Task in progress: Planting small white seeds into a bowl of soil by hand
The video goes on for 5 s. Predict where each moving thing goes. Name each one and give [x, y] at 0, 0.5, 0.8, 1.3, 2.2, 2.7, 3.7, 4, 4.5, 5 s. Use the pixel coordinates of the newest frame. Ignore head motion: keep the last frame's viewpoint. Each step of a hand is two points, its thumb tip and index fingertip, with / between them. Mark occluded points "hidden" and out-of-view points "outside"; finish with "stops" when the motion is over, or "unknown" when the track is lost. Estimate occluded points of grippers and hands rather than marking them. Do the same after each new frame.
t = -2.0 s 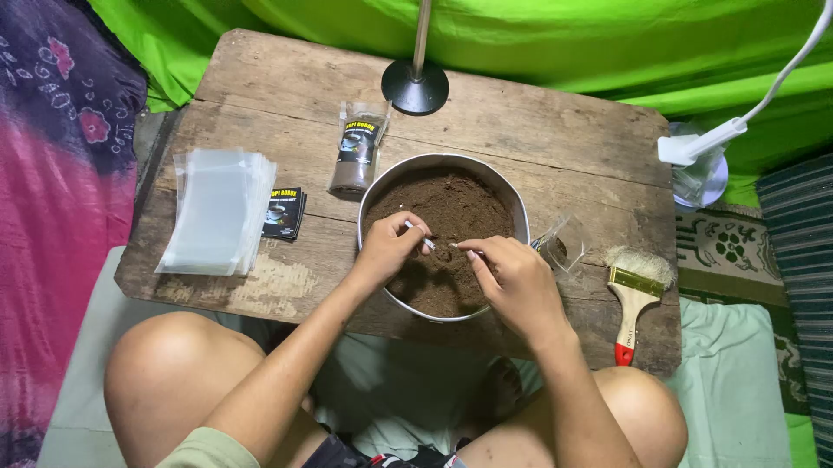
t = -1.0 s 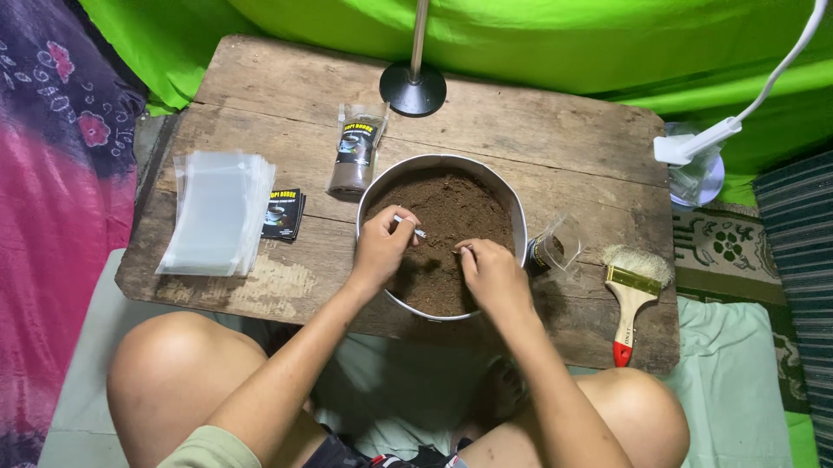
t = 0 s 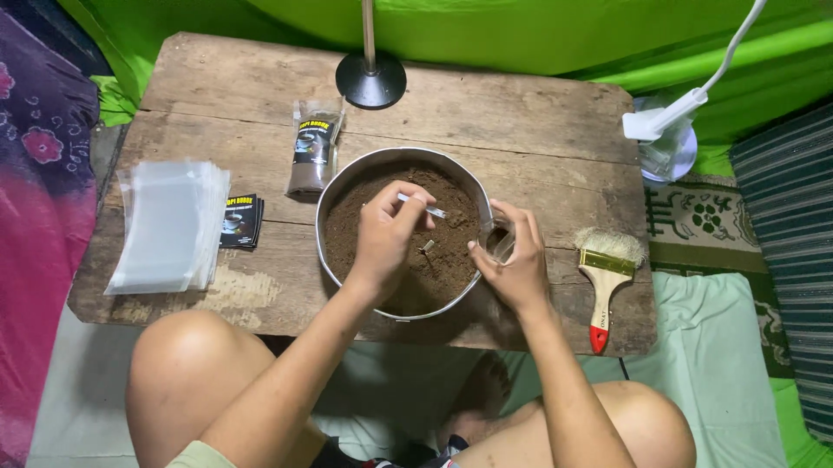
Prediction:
small spoon with white handle: [432, 211] [428, 202] [399, 235] [376, 252] [403, 268] [406, 241] [369, 230] stops
small metal spoon: [427, 248] [427, 248] [427, 248] [427, 248] [426, 242] [426, 225] [401, 228] [398, 238] [410, 235] [397, 234]
open clear pouch with black label, partly filled: [498, 239] [522, 241] [516, 247] [519, 243] stops
left hand: [424, 197]/[434, 199] [408, 203]/[423, 195] [386, 228]/[398, 226] [370, 249]/[380, 246] [401, 269]/[405, 270] [403, 235]/[405, 243] [357, 215]/[370, 218] [360, 219]/[371, 222] stops
right hand: [471, 241]/[495, 198] [491, 246]/[523, 206] [489, 256]/[519, 218] [486, 257]/[527, 210] [425, 246]/[424, 231] [427, 225]/[423, 223] [410, 227]/[395, 226] [406, 237]/[393, 237] [415, 237]/[404, 234] [409, 236]/[392, 234]

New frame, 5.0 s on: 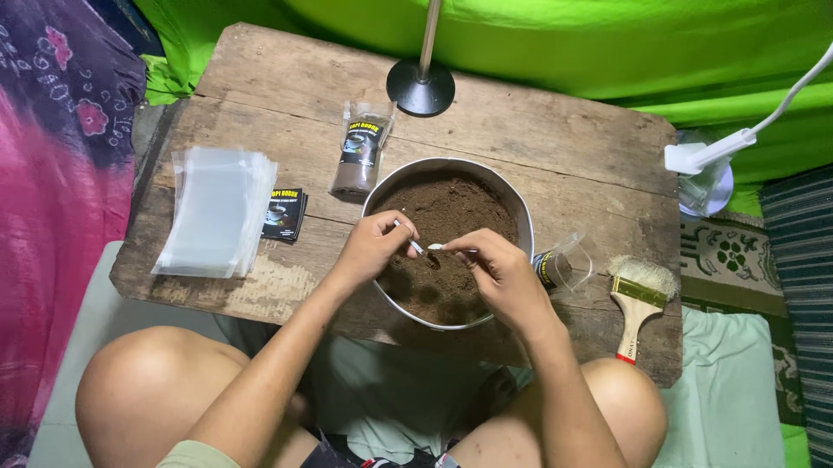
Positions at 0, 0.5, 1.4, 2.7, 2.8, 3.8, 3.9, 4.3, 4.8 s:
small spoon with white handle: [415, 244] [415, 246] [419, 245] [440, 214] [450, 213] [501, 216] [473, 215] [426, 247] hidden
small metal spoon: [448, 247] [445, 250] [456, 246] [467, 246] stops
left hand: [410, 228]/[418, 234] [407, 228]/[417, 235] [409, 229]/[421, 233] [426, 200]/[438, 202] [435, 199]/[447, 201] [485, 212]/[503, 209] [458, 207]/[473, 205] [423, 245]/[428, 242] [394, 235]/[395, 228]
right hand: [459, 251]/[443, 247] [455, 254]/[442, 250] [458, 246]/[443, 244] [558, 288]/[602, 275] [565, 276]/[639, 262] [563, 263]/[615, 224] [536, 267]/[599, 221] [535, 266]/[577, 226] [553, 283]/[579, 254]

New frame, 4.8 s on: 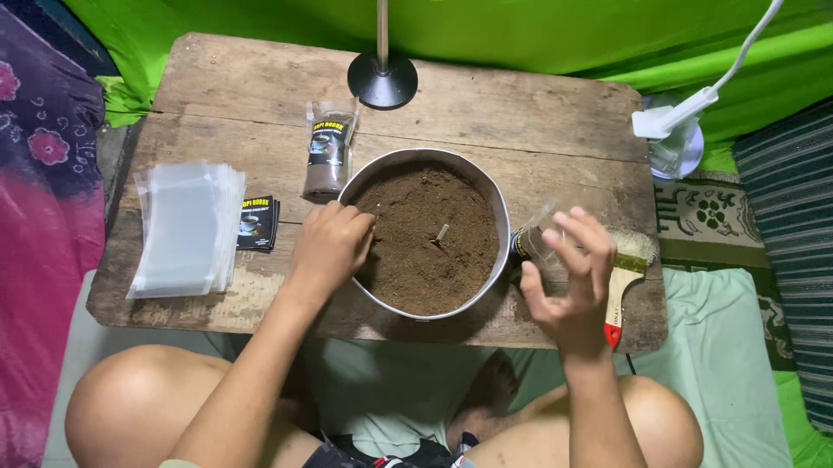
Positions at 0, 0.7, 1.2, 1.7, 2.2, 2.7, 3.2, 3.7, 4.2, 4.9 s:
small spoon with white handle: hidden hidden [411, 233] [402, 233] [395, 235] [398, 239] [402, 239] [403, 241] [405, 241] [397, 223]
small metal spoon: [441, 234] [436, 223] [436, 224] [432, 238] [437, 247] [433, 239] [429, 244] [428, 247] [430, 240] [434, 249]
left hand: [370, 232]/[369, 225] [407, 214]/[404, 212] [410, 221]/[403, 231] [394, 217]/[403, 224] [386, 219]/[395, 224] [391, 222]/[400, 229] [396, 220]/[404, 229] [399, 224]/[402, 229] [401, 225]/[405, 229] [390, 208]/[398, 210]
right hand: [526, 262]/[546, 231] [437, 230]/[431, 220] [442, 230]/[435, 224] [437, 246]/[424, 238] [442, 252]/[431, 247] [440, 245]/[428, 239] [435, 248]/[423, 243] [429, 251]/[419, 246] [433, 243]/[423, 237] [450, 254]/[452, 214]

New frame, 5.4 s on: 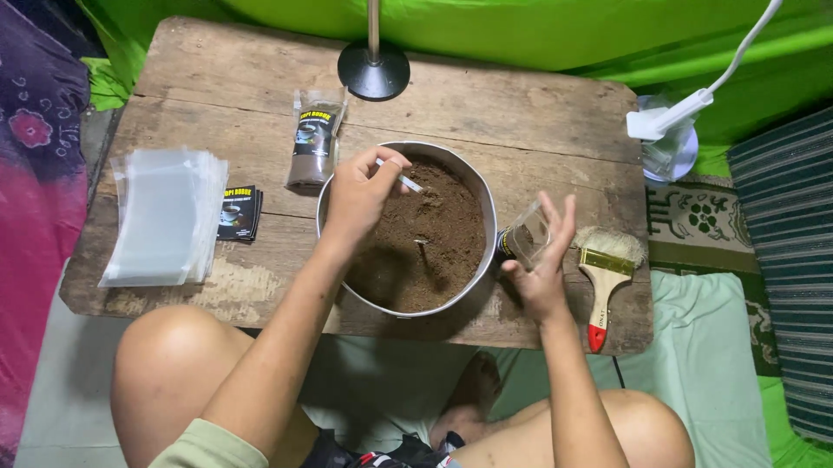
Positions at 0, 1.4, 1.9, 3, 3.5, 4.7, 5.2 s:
small spoon with white handle: [406, 181] hidden hidden [400, 245] [392, 237] [384, 229] [387, 235]
left hand: [401, 162]/[412, 162] [375, 252]/[380, 243] [382, 235]/[383, 229] [400, 238]/[397, 238] [394, 229]/[390, 228] [376, 216]/[387, 216] [380, 219]/[390, 219]
right hand: [506, 268]/[574, 195] [497, 260]/[542, 212] [499, 246]/[566, 196] [465, 296]/[467, 270] [419, 243]/[418, 233] [425, 241]/[418, 239] [425, 246]/[419, 243]

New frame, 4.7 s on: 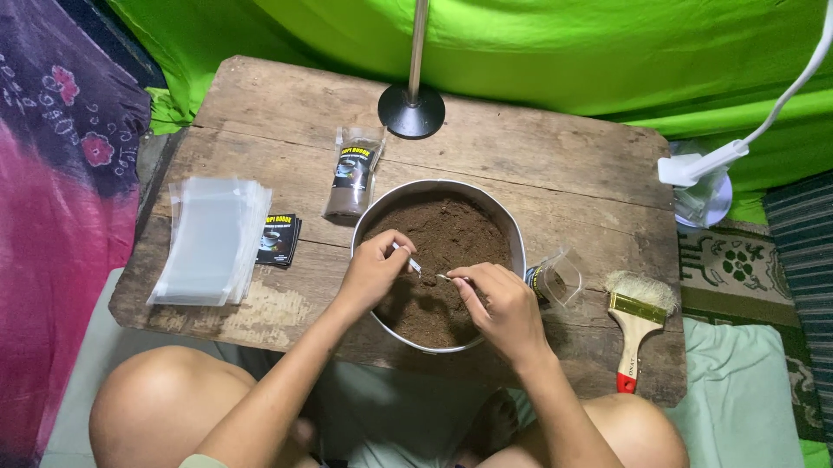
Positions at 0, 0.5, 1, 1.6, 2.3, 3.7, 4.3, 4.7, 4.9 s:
small spoon with white handle: [413, 263] [416, 269] [416, 268] [416, 271] [419, 273] [418, 233] [516, 261] [462, 244] [429, 254]
open clear pouch with black label, partly filled: [554, 279] [554, 279] [554, 279] [554, 279] [554, 279] [554, 279] [523, 284] [563, 282] [553, 282]
left hand: [406, 250]/[416, 250] [410, 253]/[419, 254] [411, 254]/[420, 254] [410, 255]/[420, 256] [415, 258]/[423, 258] [409, 223]/[420, 223] [501, 258]/[514, 253] [445, 238]/[460, 235] [417, 245]/[427, 245]
right hand: [455, 279]/[448, 277] [455, 284]/[448, 281] [459, 284]/[449, 279] [454, 294]/[448, 290] [459, 291]/[452, 288] [552, 317]/[619, 310] [504, 297]/[525, 251] [531, 285]/[572, 244] [524, 288]/[568, 244]

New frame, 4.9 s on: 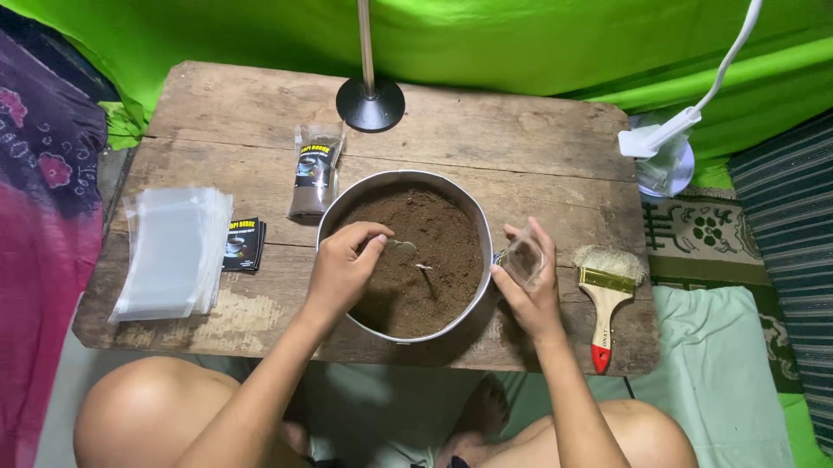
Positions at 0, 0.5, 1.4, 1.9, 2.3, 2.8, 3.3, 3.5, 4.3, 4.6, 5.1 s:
small spoon with white handle: [394, 243] hidden hidden [401, 269] [372, 257] [378, 257] [385, 256] [386, 256] [386, 253] [384, 253] [386, 224]
small metal spoon: [424, 268] [424, 268] [416, 258] [421, 246] [438, 268] [420, 271] [427, 257] [428, 261] [418, 258] [422, 264] [424, 262]
left hand: [381, 236]/[391, 234] [366, 281]/[369, 272] [387, 243]/[379, 247] [401, 258]/[401, 266] [371, 246]/[374, 248] [390, 262]/[388, 268] [374, 239]/[385, 245] [376, 239]/[386, 245] [378, 237]/[387, 242] [376, 237]/[386, 240] [371, 211]/[384, 212]
right hand: [492, 269]/[531, 221] [493, 289]/[552, 228] [419, 259]/[416, 255] [426, 248]/[422, 244] [441, 268]/[442, 268] [421, 274]/[421, 271] [435, 256]/[426, 253] [439, 263]/[429, 259] [426, 259]/[418, 255] [424, 260]/[422, 256] [500, 288]/[562, 266]

